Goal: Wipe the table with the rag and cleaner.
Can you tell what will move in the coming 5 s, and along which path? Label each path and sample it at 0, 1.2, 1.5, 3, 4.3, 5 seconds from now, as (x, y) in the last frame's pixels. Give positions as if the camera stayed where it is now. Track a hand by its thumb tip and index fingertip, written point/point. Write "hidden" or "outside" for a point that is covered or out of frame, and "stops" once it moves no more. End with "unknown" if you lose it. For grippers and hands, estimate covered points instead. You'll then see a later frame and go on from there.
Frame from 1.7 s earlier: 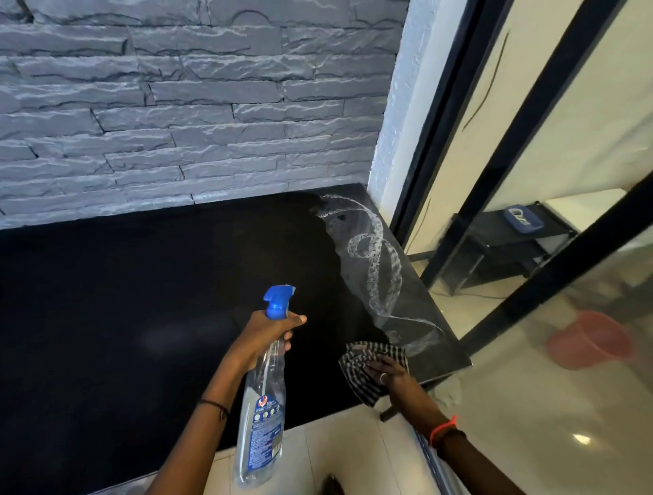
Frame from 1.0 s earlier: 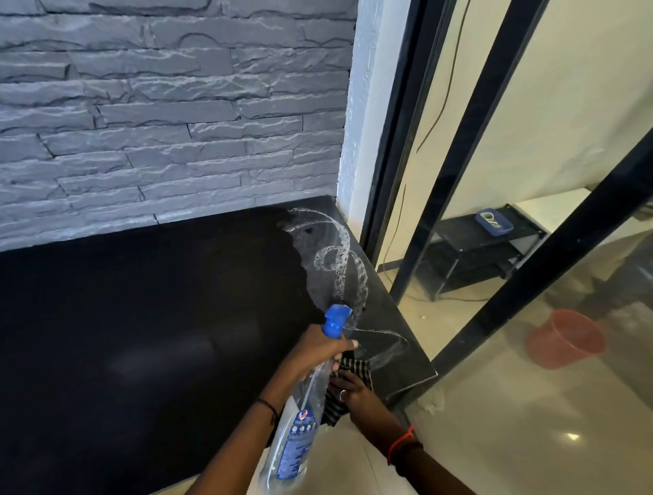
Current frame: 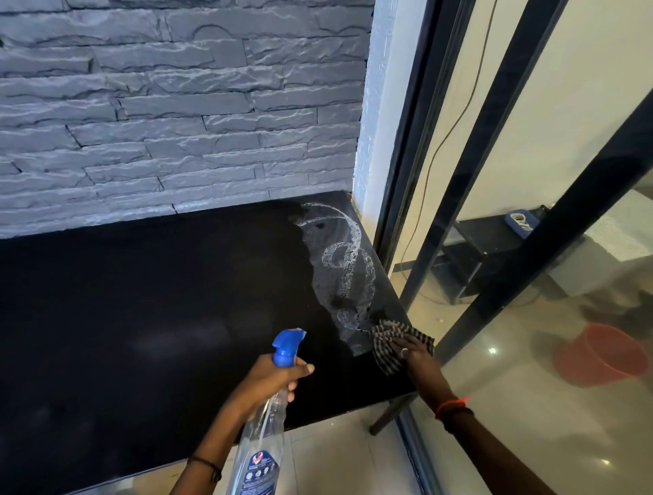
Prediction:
clear spray bottle with blue nozzle: (265, 429) (267, 354) (264, 339) (239, 277) (253, 266) (295, 256)
checkered rag: (398, 345) (362, 367) (389, 317) (373, 280) (324, 263) (355, 263)
left hand: (313, 369)/(306, 370) (301, 289)/(295, 292) (297, 278)/(291, 281) (268, 230)/(264, 233) (276, 222)/(271, 225) (318, 213)/(309, 215)
right hand: (403, 357)/(396, 350) (363, 413)/(350, 381) (396, 324)/(386, 318) (376, 286)/(365, 279) (338, 270)/(318, 264) (364, 269)/(349, 262)

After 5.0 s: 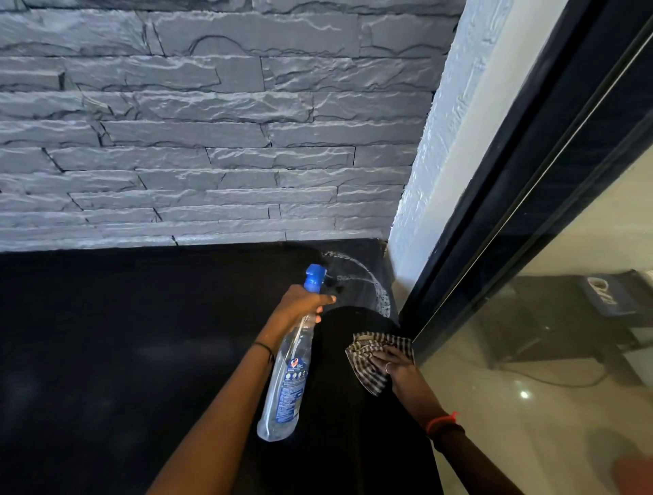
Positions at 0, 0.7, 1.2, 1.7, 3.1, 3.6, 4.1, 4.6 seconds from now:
clear spray bottle with blue nozzle: (294, 359) (325, 362) (260, 391) (248, 373) (238, 349) (241, 338) (237, 334) (234, 336)
checkered rag: (377, 358) (378, 359) (377, 305) (325, 338) (348, 255) (352, 284) (302, 256) (286, 251)
left hand: (335, 300)/(322, 300) (376, 304)/(363, 308) (302, 320)/(294, 322) (278, 302)/(269, 305) (271, 287)/(263, 290) (271, 278)/(264, 281) (264, 276)/(258, 280) (260, 277)/(254, 282)
right hand: (387, 371)/(370, 354) (395, 370)/(372, 353) (399, 319)/(377, 302) (344, 353)/(316, 338) (362, 267)/(348, 260) (373, 297)/(350, 286) (308, 265)/(299, 258) (288, 253)/(272, 246)

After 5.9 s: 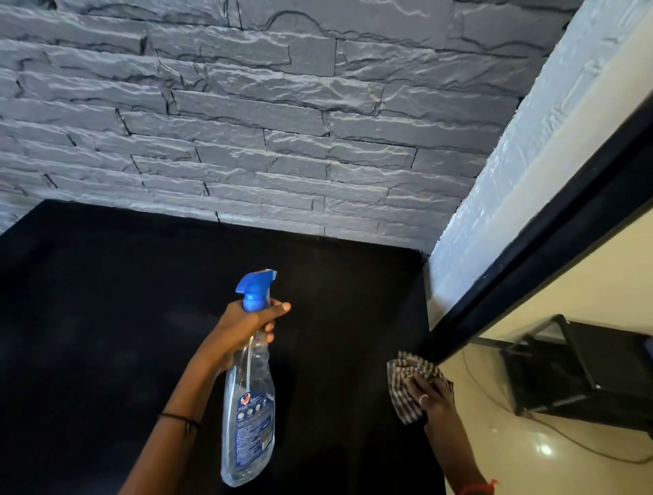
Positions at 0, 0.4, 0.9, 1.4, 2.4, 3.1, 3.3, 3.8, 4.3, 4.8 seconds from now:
clear spray bottle with blue nozzle: (250, 380) (228, 404) (155, 460) outside outside outside outside outside outside outside
checkered rag: (416, 385) (348, 366) (395, 467) outside outside outside outside outside outside outside
left hand: (291, 306)/(284, 308) (274, 321)/(269, 320) (217, 358)/(210, 358) (177, 415)/(169, 413) (115, 452)/(110, 444) outside outside outside outside outside
right hand: (423, 411)/(407, 379) (350, 387)/(329, 360) (395, 482)/(381, 438) outside outside outside outside outside outside outside

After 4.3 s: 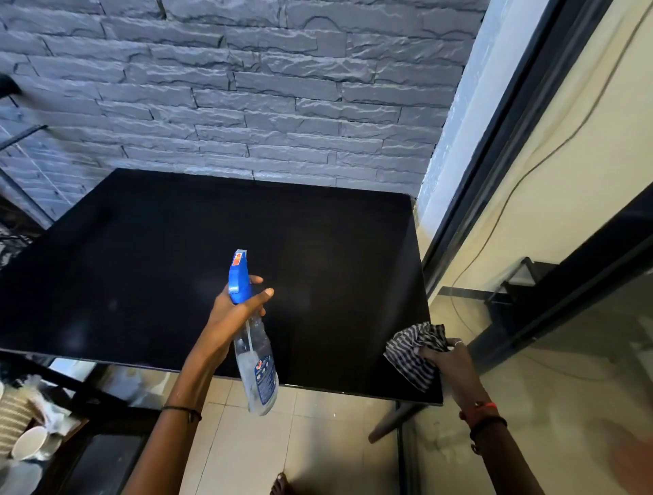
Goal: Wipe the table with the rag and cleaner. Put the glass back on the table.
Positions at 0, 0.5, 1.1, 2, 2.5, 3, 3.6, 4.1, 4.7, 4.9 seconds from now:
clear spray bottle with blue nozzle: (252, 342) (146, 350) outside outside outside outside outside stops
checkered rag: (415, 354) (279, 332) (47, 357) outside outside outside outside outside stops
crosshatched drinking glass: (5, 488) (5, 488) (5, 488) (5, 488) (5, 488) (5, 488) (5, 488) (5, 488) outside outside
clear drinking glass: (22, 477) (22, 477) (22, 477) (22, 477) (22, 477) (22, 477) (22, 477) (22, 477) (3, 488) (4, 489)
left hand: (271, 291)/(263, 281) (141, 318)/(123, 299) outside outside outside outside outside outside outside outside
right hand: (415, 350)/(436, 342) (275, 330)/(284, 318) (30, 358)/(38, 345) outside outside outside outside outside outside outside

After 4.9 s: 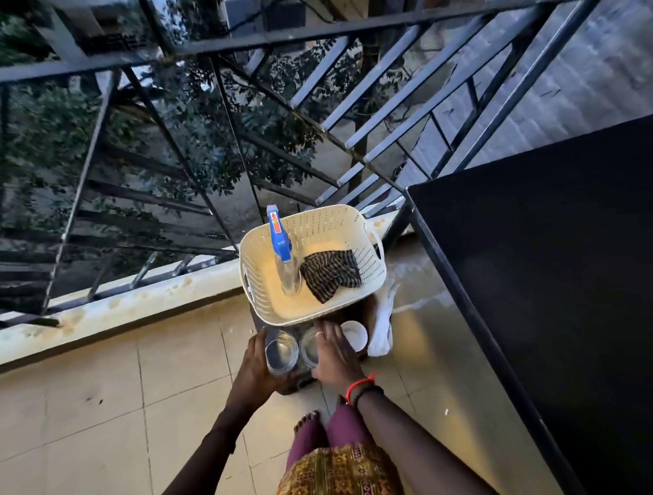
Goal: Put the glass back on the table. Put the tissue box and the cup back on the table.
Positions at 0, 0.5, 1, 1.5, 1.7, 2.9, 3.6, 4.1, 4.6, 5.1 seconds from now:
crosshatched drinking glass: (280, 352) (273, 368) (371, 376) (646, 423) outside outside outside stops
clear drinking glass: (312, 347) (325, 359) (417, 370) outside outside outside outside stops
left hand: (297, 377)/(271, 332) (288, 402)/(270, 343) (388, 429)/(367, 333) outside outside outside outside outside (469, 381)/(449, 353) (363, 376)/(335, 333)
right hand: (317, 364)/(317, 328) (322, 388)/(337, 333) (424, 415)/(466, 336) outside outside outside outside outside (638, 432)/(625, 397) (429, 343)/(429, 325)

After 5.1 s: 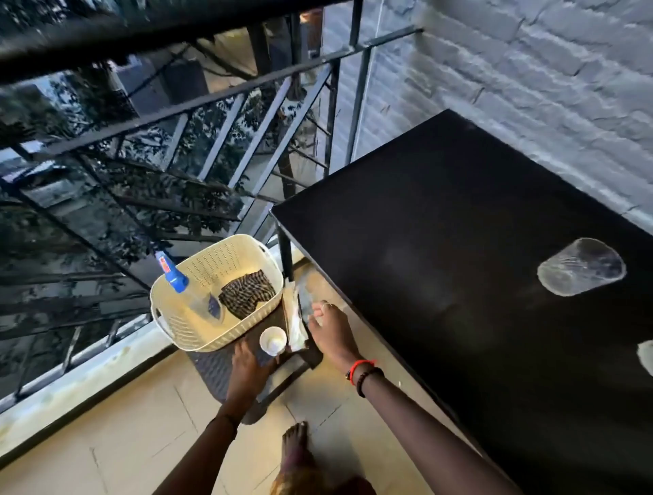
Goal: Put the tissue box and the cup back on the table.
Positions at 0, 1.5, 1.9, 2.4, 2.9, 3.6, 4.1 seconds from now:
small white cup: (272, 341) (272, 356) (306, 351) (477, 360) (613, 382) (624, 371) (625, 374)
wooden tissue holder with white tissues: (295, 318) (305, 334) (365, 354) (595, 423) outside outside outside
left hand: (279, 365)/(250, 340) (290, 371)/(268, 342) (313, 382)/(300, 344) (489, 385)/(464, 332) (616, 408)/(594, 356) (645, 407)/(601, 329) outside/(620, 302)
right hand: (309, 319)/(311, 306) (292, 336)/(314, 323) (349, 350)/(377, 339) (595, 411)/(621, 416) outside outside outside

